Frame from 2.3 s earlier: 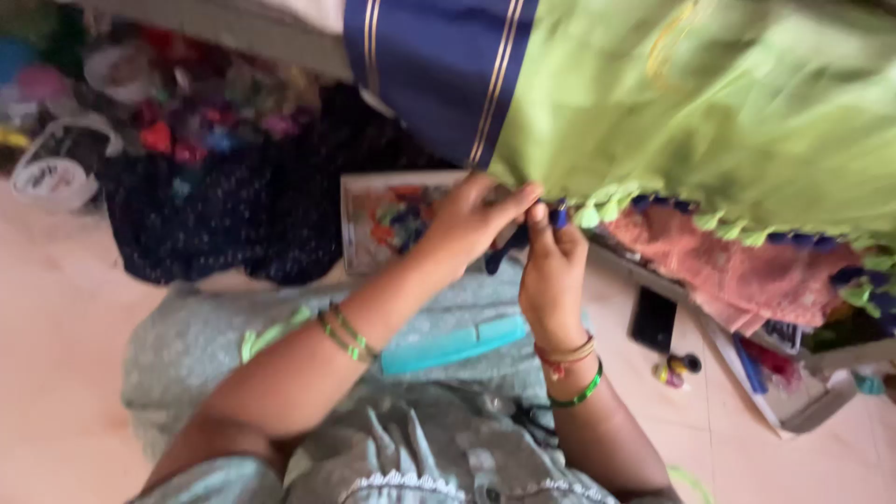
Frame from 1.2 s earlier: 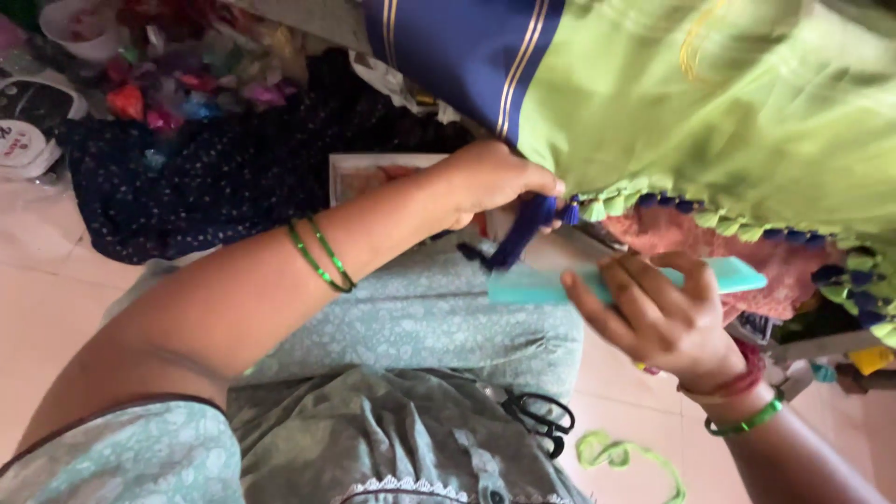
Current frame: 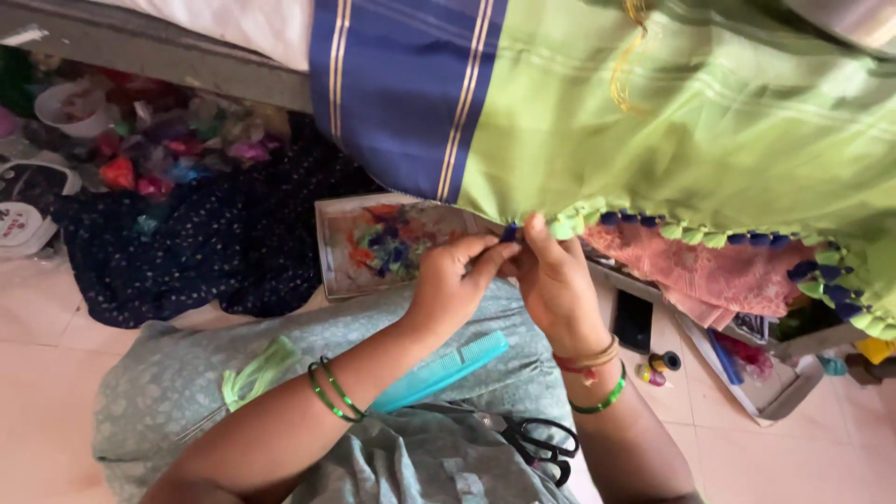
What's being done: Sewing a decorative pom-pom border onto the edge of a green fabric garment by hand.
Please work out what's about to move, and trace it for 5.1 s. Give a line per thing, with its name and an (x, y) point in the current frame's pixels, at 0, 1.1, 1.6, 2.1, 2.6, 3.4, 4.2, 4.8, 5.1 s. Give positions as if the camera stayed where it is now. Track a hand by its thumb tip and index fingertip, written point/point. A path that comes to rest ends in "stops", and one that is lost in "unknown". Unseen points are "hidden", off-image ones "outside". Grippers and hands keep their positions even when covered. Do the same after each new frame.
navy blue thread bundle: (510, 235) (506, 263) (503, 266) (494, 270) (504, 252) (490, 248) (494, 254) (473, 229) (462, 217)
green sari with blue border: (616, 119) (613, 138) (609, 139) (602, 134) (616, 131) (586, 138) (591, 149) (624, 119) (629, 112)
thin gold thread strand: hidden hidden (672, 19) (673, 29) (534, 268) (517, 308) (533, 270) (493, 231) (482, 206)
left hand: (510, 251)/(512, 250) (525, 249)/(527, 252) (524, 250)/(527, 253) (519, 246)/(524, 246) (504, 229)/(514, 235) (489, 225)/(500, 233) (507, 239)/(494, 255) (495, 237)/(503, 242) (479, 217)/(478, 207)
right hand: (535, 223)/(515, 232) outside (691, 2)/(687, 11) (691, 30)/(695, 21) (608, 330)/(593, 323) (546, 338)/(546, 304) (580, 320)/(578, 284) (480, 226)/(464, 214) (484, 189)/(476, 190)

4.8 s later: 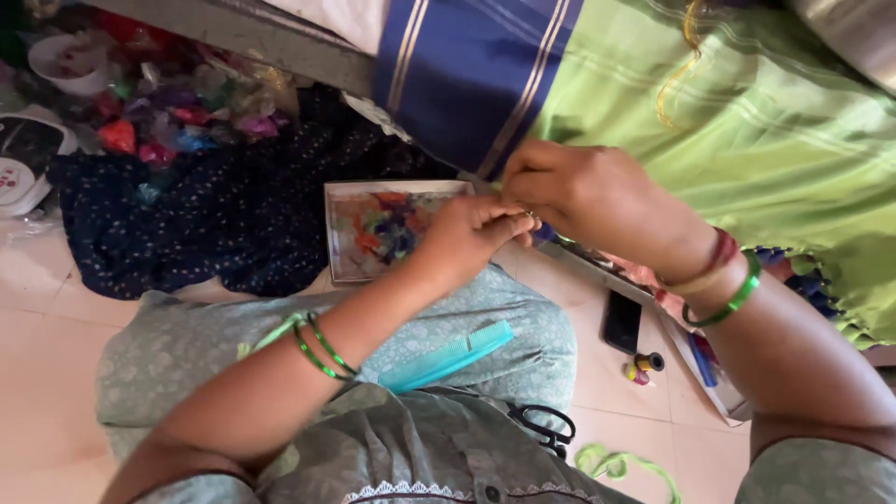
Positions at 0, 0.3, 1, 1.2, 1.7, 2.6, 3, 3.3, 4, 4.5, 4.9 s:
navy blue thread bundle: (505, 213) (496, 200) (504, 213) (495, 214) (500, 212) (507, 210) (526, 230) (523, 235) (516, 249) (511, 259) (518, 248)
green sari with blue border: (658, 112) (667, 106) (641, 117) (642, 117) (634, 117) (641, 113) (640, 128) (627, 131) (622, 128) (631, 129) (635, 123)
thin gold thread strand: (531, 214) (518, 190) (525, 227) (520, 207) (521, 220) (535, 214) (541, 217) hidden hidden hidden hidden
left hand: (526, 221)/(531, 227) (514, 201)/(511, 191) (512, 219)/(509, 210) (510, 217)/(509, 206) (510, 220)/(514, 218) (521, 216)/(521, 213) (528, 238)/(514, 239) (536, 238)/(518, 232) (538, 239)/(538, 230) (527, 231)/(522, 231) (530, 236)/(527, 231)
right hand: (526, 207)/(512, 194) (524, 173)/(516, 174) (556, 242)/(545, 239) (526, 187)/(515, 186) (527, 230)/(535, 213) (548, 199)/(550, 189) (544, 222)/(539, 227) (538, 223)/(534, 225) (551, 238)/(554, 231) (552, 239)/(542, 219) (553, 239)/(554, 227)

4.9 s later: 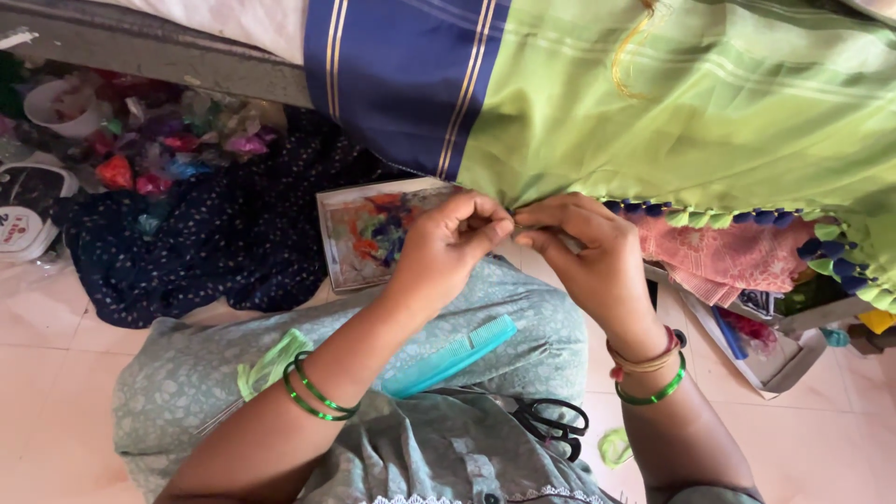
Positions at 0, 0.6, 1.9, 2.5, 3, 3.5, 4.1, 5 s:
black-handled scissors: (543, 421) (543, 421) (543, 421) (543, 421) (543, 421) (543, 421) (543, 421) (575, 444)
navy blue thread bundle: (497, 243) (504, 224) (494, 236) (515, 224) (486, 245) (500, 243) hidden hidden
green sari with blue border: (602, 101) (652, 83) (627, 95) (652, 97) hidden hidden (596, 119) (525, 151)
thin gold thread strand: hidden (515, 230) (514, 217) hidden hidden (527, 219) (505, 225) (482, 213)
left hand: (508, 230)/(505, 225) (518, 259)/(509, 241) (497, 209)/(484, 213) (515, 224)/(509, 221) (508, 229)/(496, 221) (496, 215)/(486, 217) (498, 247)/(496, 242) (467, 197)/(459, 198)
right hand: (528, 231)/(527, 218) (525, 239)/(528, 240) (555, 237)/(529, 219) (541, 207)/(539, 195) (525, 223)/(517, 207) (554, 227)/(557, 227) (498, 271)/(498, 265) (573, 466)/(569, 447)

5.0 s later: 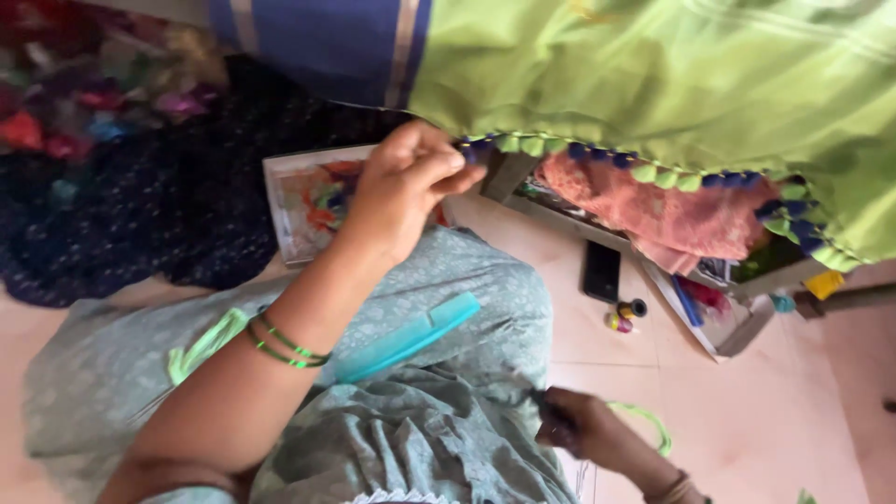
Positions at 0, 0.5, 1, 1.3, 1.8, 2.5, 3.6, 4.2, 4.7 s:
black-handled scissors: (552, 412) (544, 271) (598, 255) (582, 227) (552, 198) (536, 253) (512, 389) stops
navy blue thread bundle: hidden hidden (436, 191) (461, 181) (467, 179) (415, 237) (390, 233) (505, 180) (465, 231)
green sari with blue border: (567, 73) (515, 52) (580, 15) (570, 13) (560, 36) (560, 36) (560, 36) (676, 68) (706, 70)
left hand: (453, 157)/(444, 158) (442, 172)/(433, 177) (486, 136)/(492, 139) (475, 157)/(484, 155) (472, 161)/(484, 166) (427, 221)/(434, 235) (330, 242)/(344, 249) (506, 159)/(513, 160) (483, 176)/(490, 177)
right hand: (547, 432)/(543, 414) (562, 347)/(573, 339) (611, 324)/(628, 311) (596, 298)/(635, 274) (573, 264)/(606, 215) (586, 310)/(603, 281) (455, 228)/(441, 214) (524, 203)/(538, 184) (501, 198)/(495, 199)

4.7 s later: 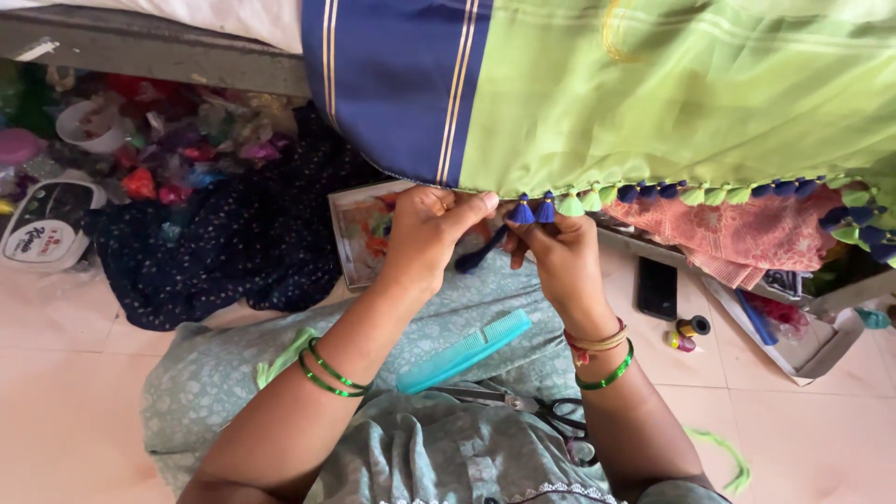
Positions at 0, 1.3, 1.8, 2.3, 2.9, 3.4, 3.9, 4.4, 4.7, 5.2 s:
turquoise comb: (465, 351) (465, 351) (465, 351) (465, 351) (465, 351) (465, 351) (468, 340) (580, 216) (583, 211) (570, 222)
navy blue thread bundle: (482, 252) (485, 217) (581, 93) (590, 228) (487, 205) (473, 220) (462, 208) (469, 232) (468, 237) (477, 215)
green sari with blue border: (602, 98) (486, 84) (474, 82) (402, 14) (543, 60) (477, 142) (512, 81) (542, 64) (539, 58) (534, 52)
left hand: (488, 199)/(496, 200) (485, 178)/(505, 190) (483, 175)/(492, 189) (492, 192)/(495, 179) (485, 199)/(491, 200) (495, 171)/(493, 163) (485, 162)/(492, 162) (494, 172)/(501, 187) stops
right hand: (514, 218)/(508, 219) (533, 162)/(535, 161) unknown

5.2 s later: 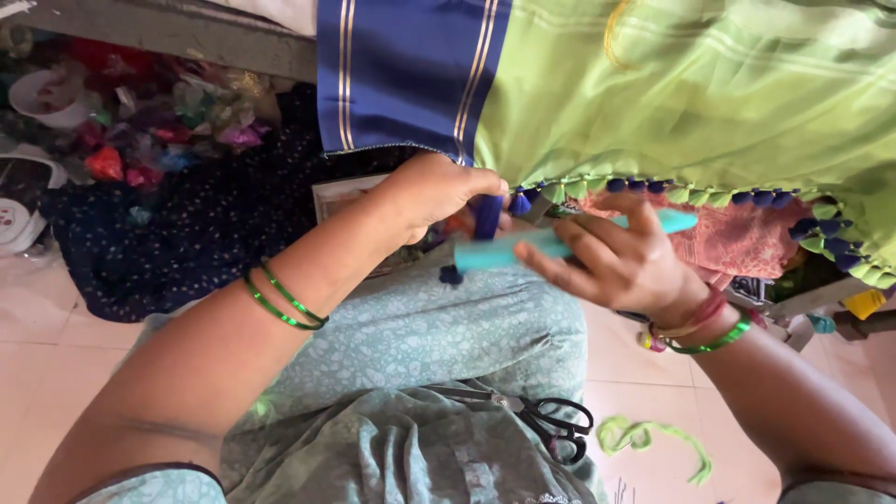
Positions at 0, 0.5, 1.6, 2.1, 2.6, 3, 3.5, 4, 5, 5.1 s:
turquoise comb: (574, 239) (586, 216) (453, 355) stops
navy blue thread bundle: (482, 227) (472, 242) (479, 266) (471, 272) (478, 257) (462, 271) (479, 250) (490, 245) (482, 274) (493, 270)
green sari with blue border: (609, 95) (611, 98) (623, 84) (629, 90) (623, 94) (615, 77) (644, 93) (642, 95) (651, 91) (653, 95)
left hand: (500, 186)/(500, 201) (502, 192)/(498, 204) (504, 216)/(510, 223) (508, 224)/(517, 228) (503, 227)/(505, 226) (502, 221)/(503, 222) (506, 223)/(508, 224) (514, 221)/(518, 225) (522, 223)/(530, 232) (515, 216)/(525, 224)
right hand: (550, 240)/(516, 236) (561, 225)/(523, 212) (514, 221)/(497, 233) (695, 100)/(701, 104) (671, 108)/(678, 117) (654, 108)/(666, 116) (587, 218)/(596, 216) (653, 272)/(669, 255) (539, 285)/(531, 282) (564, 293)/(561, 290)

